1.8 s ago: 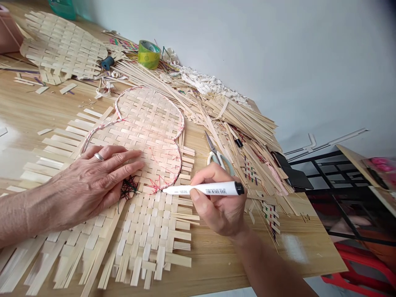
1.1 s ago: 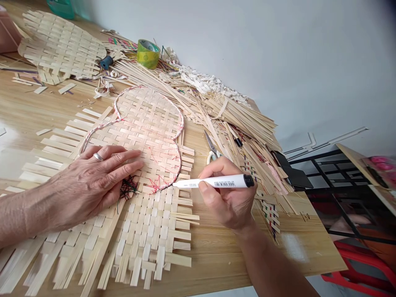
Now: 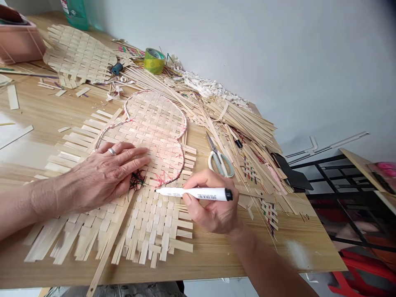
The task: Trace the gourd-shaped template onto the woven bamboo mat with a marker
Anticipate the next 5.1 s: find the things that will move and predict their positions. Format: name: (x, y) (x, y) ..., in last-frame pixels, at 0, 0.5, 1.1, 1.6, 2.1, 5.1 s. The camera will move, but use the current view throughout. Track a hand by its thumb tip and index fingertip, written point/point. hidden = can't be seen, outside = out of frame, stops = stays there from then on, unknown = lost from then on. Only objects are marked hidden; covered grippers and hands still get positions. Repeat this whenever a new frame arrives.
white marker with black end: (194, 193) (195, 193) (212, 182) (200, 148) (110, 143) (106, 98)
left hand: (130, 173)/(152, 161) (131, 173)/(152, 161) (129, 174)/(152, 161) (126, 173)/(148, 161) (102, 126)/(115, 135) (116, 110)/(114, 120)
right hand: (186, 193)/(188, 196) (185, 191)/(187, 195) (202, 179)/(203, 181) (192, 148)/(195, 148) (94, 131)/(64, 117) (125, 157)/(124, 143)

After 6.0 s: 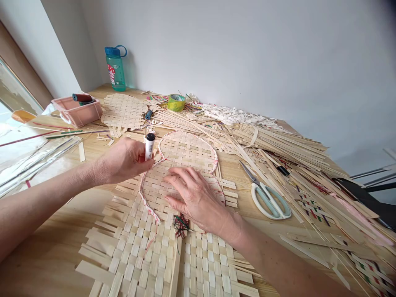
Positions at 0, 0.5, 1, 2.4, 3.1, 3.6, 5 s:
white marker with black end: (149, 148) (149, 150) (151, 156) (159, 181) (165, 192) (174, 213) (155, 152)

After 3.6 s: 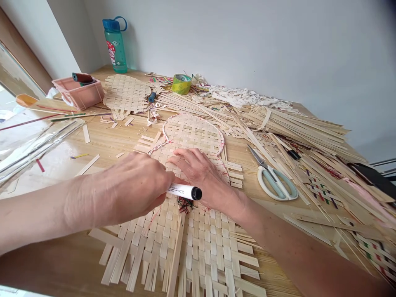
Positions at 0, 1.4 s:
white marker with black end: (178, 191) (158, 118)
left hand: (154, 189)/(152, 193) (184, 146)/(164, 153)

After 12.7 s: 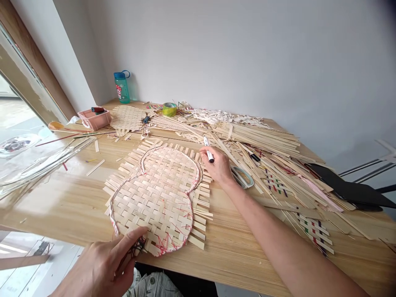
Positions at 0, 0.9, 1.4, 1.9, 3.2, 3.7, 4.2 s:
white marker with black end: (209, 151) (212, 147) (213, 145) (218, 142) (231, 139) (229, 142) (206, 148)
gourd-shaped woven fan template: (160, 195) (128, 113) (167, 109) (193, 106) (198, 78) (176, 128) (154, 179)
left hand: (129, 250)/(149, 229) (102, 147)/(108, 134) (153, 121)/(157, 117) (181, 122)/(180, 116) (170, 109)/(179, 96) unknown
right hand: (203, 154)/(199, 152) (206, 149)/(202, 148) (209, 147)/(204, 147) (212, 145)/(207, 144) (225, 139)/(222, 139) (223, 139)/(220, 140) (200, 148)/(196, 149)

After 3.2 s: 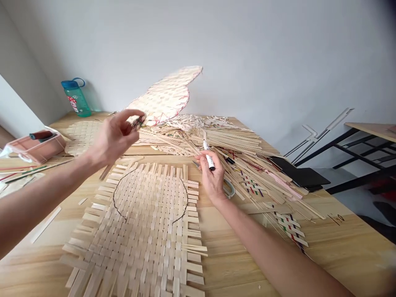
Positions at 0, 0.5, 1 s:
white marker with black end: (208, 155) (207, 157) (186, 167)
gourd-shaped woven fan template: (164, 97) (149, 159) (131, 229)
right hand: (202, 156)/(200, 154) (201, 156)/(198, 155) (179, 170)/(176, 170)

